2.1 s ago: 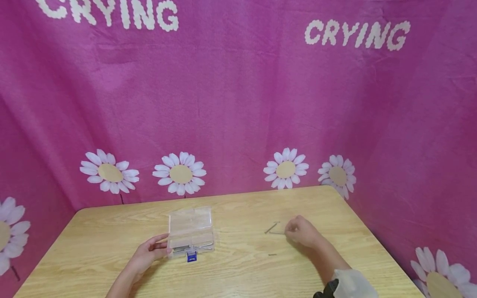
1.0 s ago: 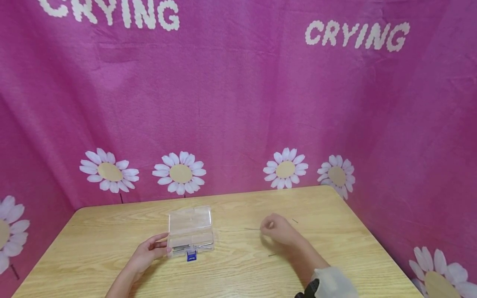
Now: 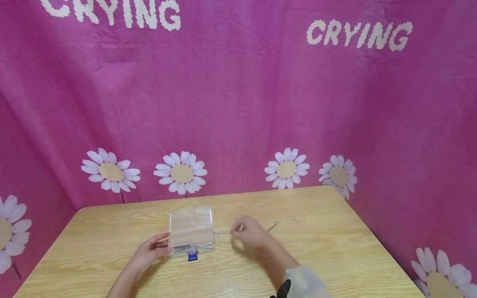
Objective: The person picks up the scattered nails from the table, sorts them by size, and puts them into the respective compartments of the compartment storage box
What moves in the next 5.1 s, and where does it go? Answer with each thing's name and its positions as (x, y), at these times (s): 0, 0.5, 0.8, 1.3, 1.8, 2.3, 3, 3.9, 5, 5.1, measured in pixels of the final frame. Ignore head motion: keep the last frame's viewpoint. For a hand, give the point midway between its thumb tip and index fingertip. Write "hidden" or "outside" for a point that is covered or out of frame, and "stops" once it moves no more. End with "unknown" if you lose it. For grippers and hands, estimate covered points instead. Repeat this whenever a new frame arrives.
long silver nail: (223, 233) (214, 235) (208, 237) (203, 241) (202, 243) hidden hidden hidden hidden hidden
right hand: (235, 230) (226, 232) (221, 234) (217, 236) (214, 236) (226, 227) (261, 220) (278, 221) (276, 226) (274, 225)

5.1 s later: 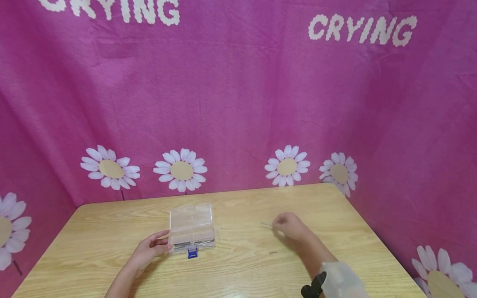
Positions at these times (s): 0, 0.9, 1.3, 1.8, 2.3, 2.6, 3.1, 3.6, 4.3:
long silver nail: (266, 224) (240, 226) (227, 228) (213, 232) (203, 239) (200, 241) (201, 242) hidden hidden
right hand: (275, 223) (250, 223) (237, 226) (224, 229) (214, 233) (211, 234) (212, 232) (228, 227) (254, 227)

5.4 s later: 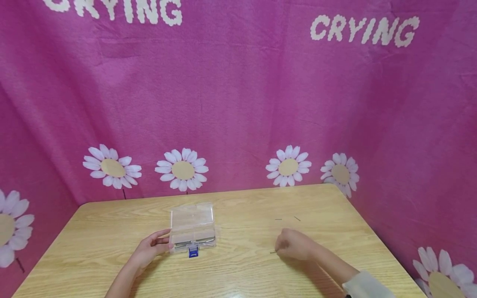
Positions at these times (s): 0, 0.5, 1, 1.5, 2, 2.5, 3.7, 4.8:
short dark nail: (274, 252) (273, 251) (273, 250) (261, 240) (241, 233) (224, 228) (207, 231) (206, 230)
right hand: (278, 248) (278, 247) (277, 247) (266, 236) (248, 231) (233, 226) (215, 225) (259, 215)

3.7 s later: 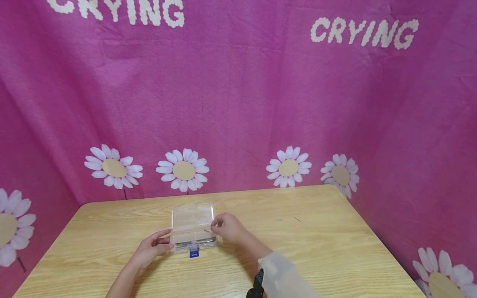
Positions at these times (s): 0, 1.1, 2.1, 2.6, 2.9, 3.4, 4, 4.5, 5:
short thin nail: (297, 219) (297, 219) (297, 219) (297, 220) (297, 219) (298, 219) (282, 217) (263, 217) (240, 216)
right hand: (216, 225) (260, 215) (297, 215) (301, 218) (301, 218) (300, 217) (285, 216) (266, 215) (246, 214)

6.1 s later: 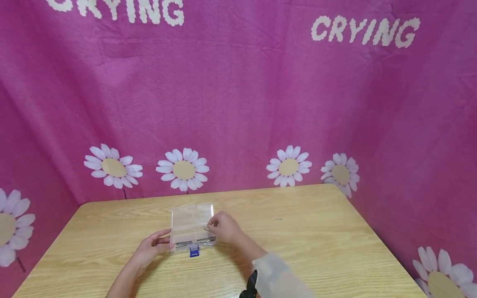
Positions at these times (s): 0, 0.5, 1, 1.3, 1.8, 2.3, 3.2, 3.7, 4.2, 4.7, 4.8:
short thin nail: (279, 219) (279, 219) (279, 219) (279, 219) (279, 219) (279, 219) (279, 219) (279, 220) (274, 219) (263, 217) (260, 217)
right hand: (213, 224) (209, 225) (212, 220) (223, 216) (245, 212) (268, 211) (284, 216) (284, 217) (278, 216) (266, 215) (264, 214)

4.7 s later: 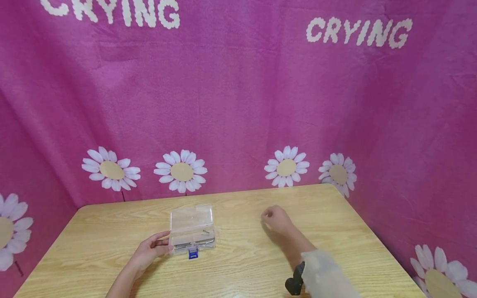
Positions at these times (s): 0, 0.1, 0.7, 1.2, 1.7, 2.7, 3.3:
short thin nail: (261, 218) (258, 217) (241, 218) (227, 220) (213, 223) (200, 231) hidden
right hand: (264, 215) (262, 215) (246, 216) (232, 218) (219, 221) (206, 227) (209, 223)

